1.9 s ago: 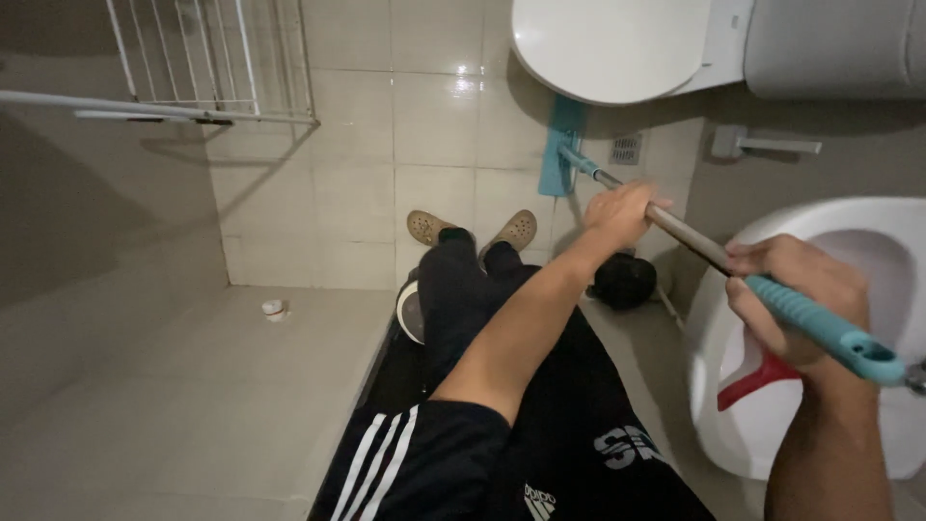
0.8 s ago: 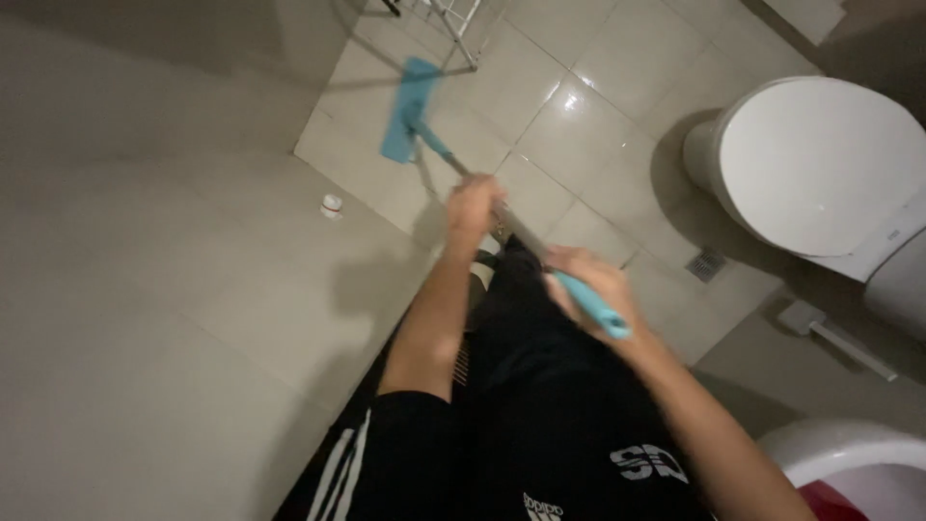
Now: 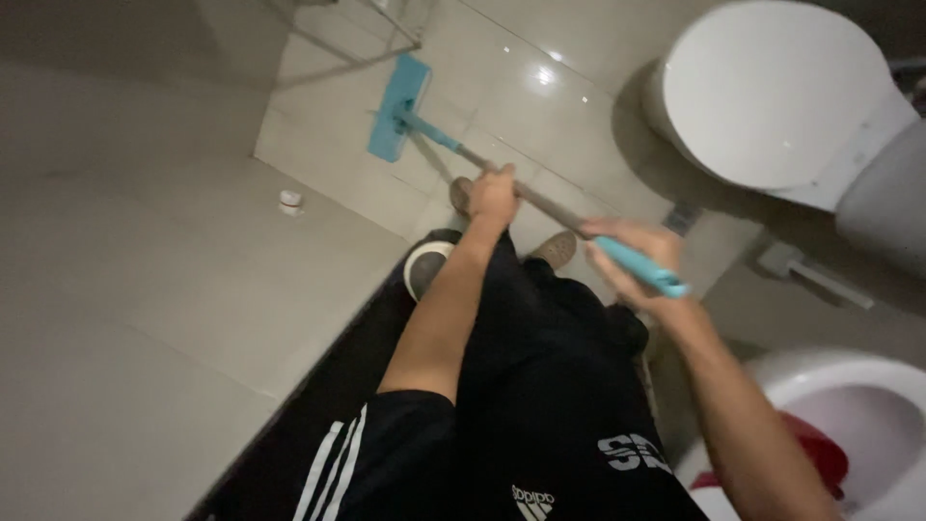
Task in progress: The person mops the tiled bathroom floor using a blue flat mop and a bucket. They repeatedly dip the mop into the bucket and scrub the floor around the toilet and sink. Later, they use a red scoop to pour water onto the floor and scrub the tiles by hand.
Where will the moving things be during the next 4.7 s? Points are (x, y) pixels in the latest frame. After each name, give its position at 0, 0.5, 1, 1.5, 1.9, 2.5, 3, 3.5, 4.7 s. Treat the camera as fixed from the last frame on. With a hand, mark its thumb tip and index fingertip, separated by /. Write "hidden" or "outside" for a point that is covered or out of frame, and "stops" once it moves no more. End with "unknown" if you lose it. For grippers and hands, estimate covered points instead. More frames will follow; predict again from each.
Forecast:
blue flat mop: (402, 111) (618, 193) (619, 187) (484, 62) (409, 72) (395, 154) (567, 178) (646, 200) (273, 108)
left hand: (517, 196)/(511, 174) (735, 282)/(733, 276) (694, 269)/(693, 261) (558, 191)/(561, 172) (480, 196)/(484, 178) (504, 225)/(495, 207) (713, 246)/(701, 233) (728, 279)/(727, 265) (371, 204)/(365, 190)
right hand: (593, 250)/(587, 232) (902, 382)/(909, 369) (810, 371)/(825, 362) (595, 282)/(609, 273) (501, 286)/(508, 272) (572, 307)/(561, 287) unknown

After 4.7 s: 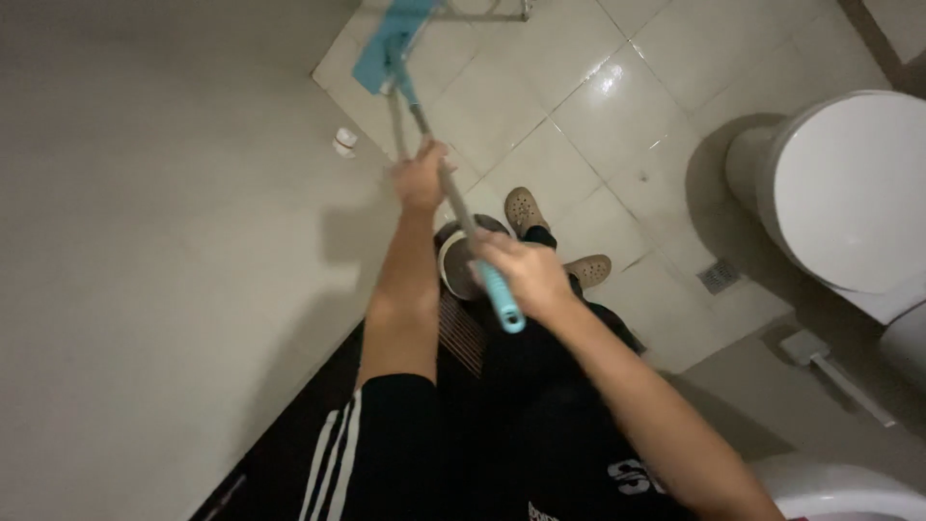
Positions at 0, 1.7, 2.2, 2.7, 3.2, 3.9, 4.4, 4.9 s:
blue flat mop: (394, 43) (797, 313) (778, 232) (774, 123) (827, 289) (924, 10) outside (853, 127)
left hand: (443, 171)/(441, 155) (805, 420)/(814, 401) (712, 314)/(723, 294) (679, 242)/(689, 210) (751, 373)/(769, 347) (722, 186)/(747, 163) (706, 120)/(725, 102) (684, 268)/(697, 257)
right hand: (478, 265)/(478, 247) outside (870, 502)/(878, 501) (766, 403)/(778, 400) outside (817, 297)/(840, 295) (733, 211)/(760, 199) (748, 402)/(755, 406)

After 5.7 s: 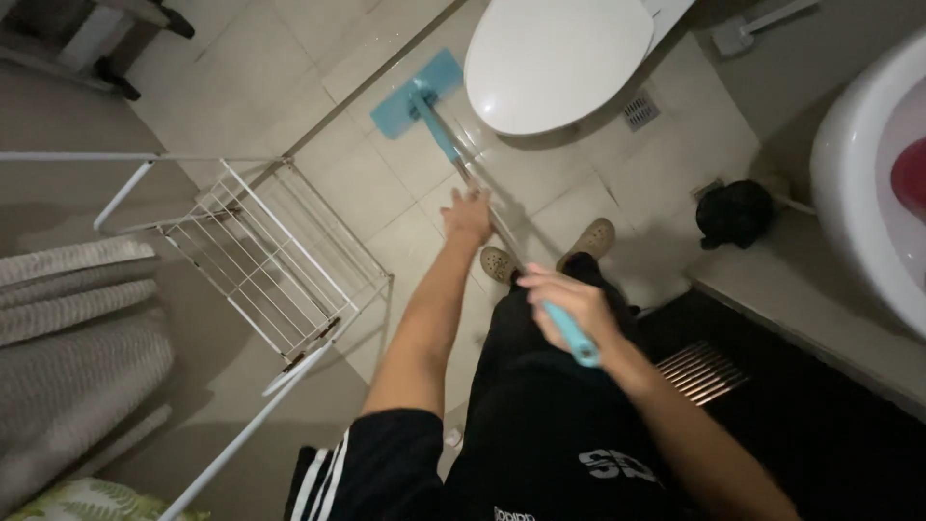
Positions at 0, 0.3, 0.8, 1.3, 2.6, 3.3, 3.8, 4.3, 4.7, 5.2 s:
blue flat mop: (418, 95) (481, 152) (596, 173) (547, 167) outside outside outside outside outside outside
left hand: (493, 224)/(486, 188) (566, 235)/(557, 208) (655, 236)/(641, 215) (570, 203)/(563, 184) outside outside outside outside outside (369, 50)/(364, 44)
right hand: (542, 304)/(538, 300) (684, 313)/(675, 301) (836, 294)/(826, 279) (710, 248)/(695, 235) outside outside unknown

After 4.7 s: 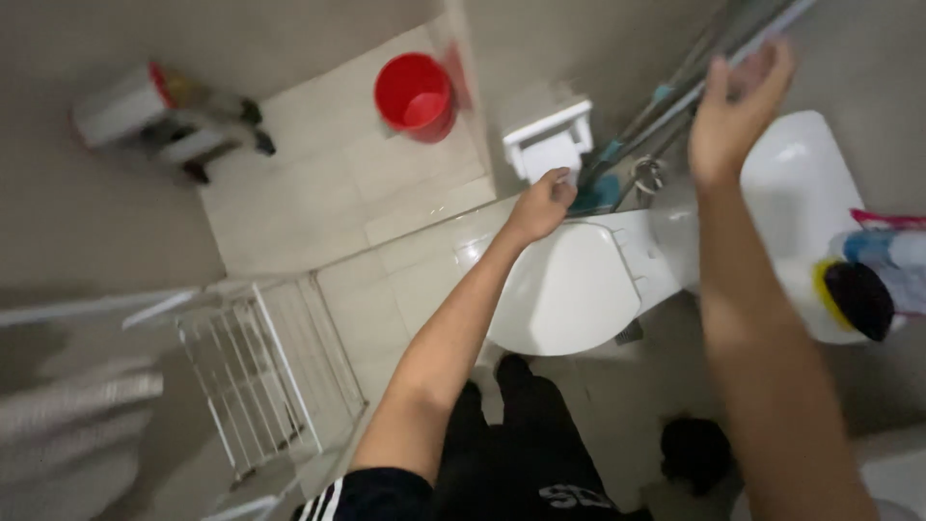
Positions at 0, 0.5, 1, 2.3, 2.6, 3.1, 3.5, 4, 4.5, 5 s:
left hand: (574, 193)/(566, 173) (403, 291)/(401, 277) (278, 265)/(284, 257) (339, 226)/(339, 224) (338, 226)/(335, 224) (341, 225)/(338, 225) (336, 227)/(334, 228) stops
right hand: (717, 65)/(773, 36) (447, 224)/(446, 222) (316, 222)/(317, 224) (385, 198)/(382, 189) (383, 194)/(382, 195) (385, 178)/(387, 178) (379, 195)/(378, 191) (382, 199)/(381, 200) (387, 189)/(388, 182) (386, 192)/(384, 193)

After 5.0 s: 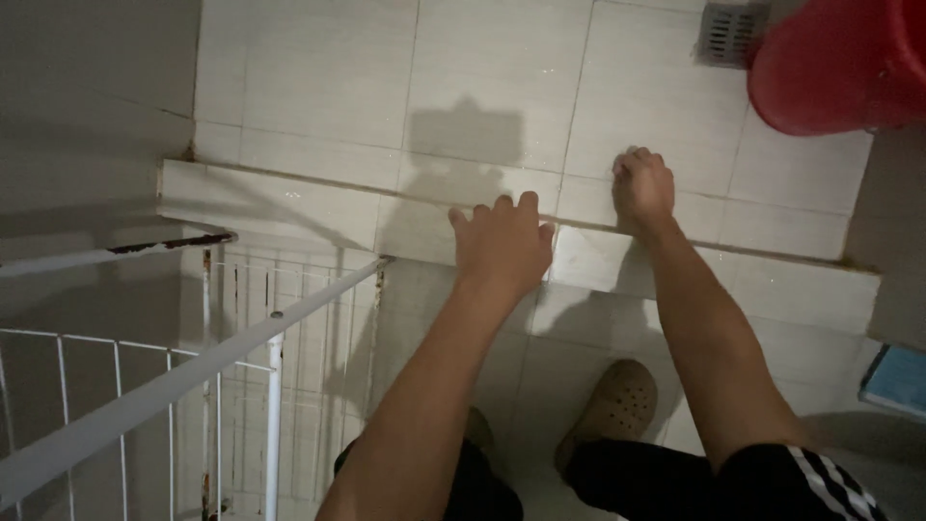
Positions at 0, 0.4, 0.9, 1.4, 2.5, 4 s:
left hand: (547, 228)/(525, 214) (543, 224)/(521, 210) (547, 226)/(526, 214) (536, 226)/(514, 211) (537, 226)/(516, 204) (569, 220)/(553, 206)
right hand: (622, 170)/(617, 171) (632, 147)/(633, 155) (619, 177)/(618, 174) (659, 137)/(661, 136) (624, 160)/(621, 165) (650, 135)/(651, 143)

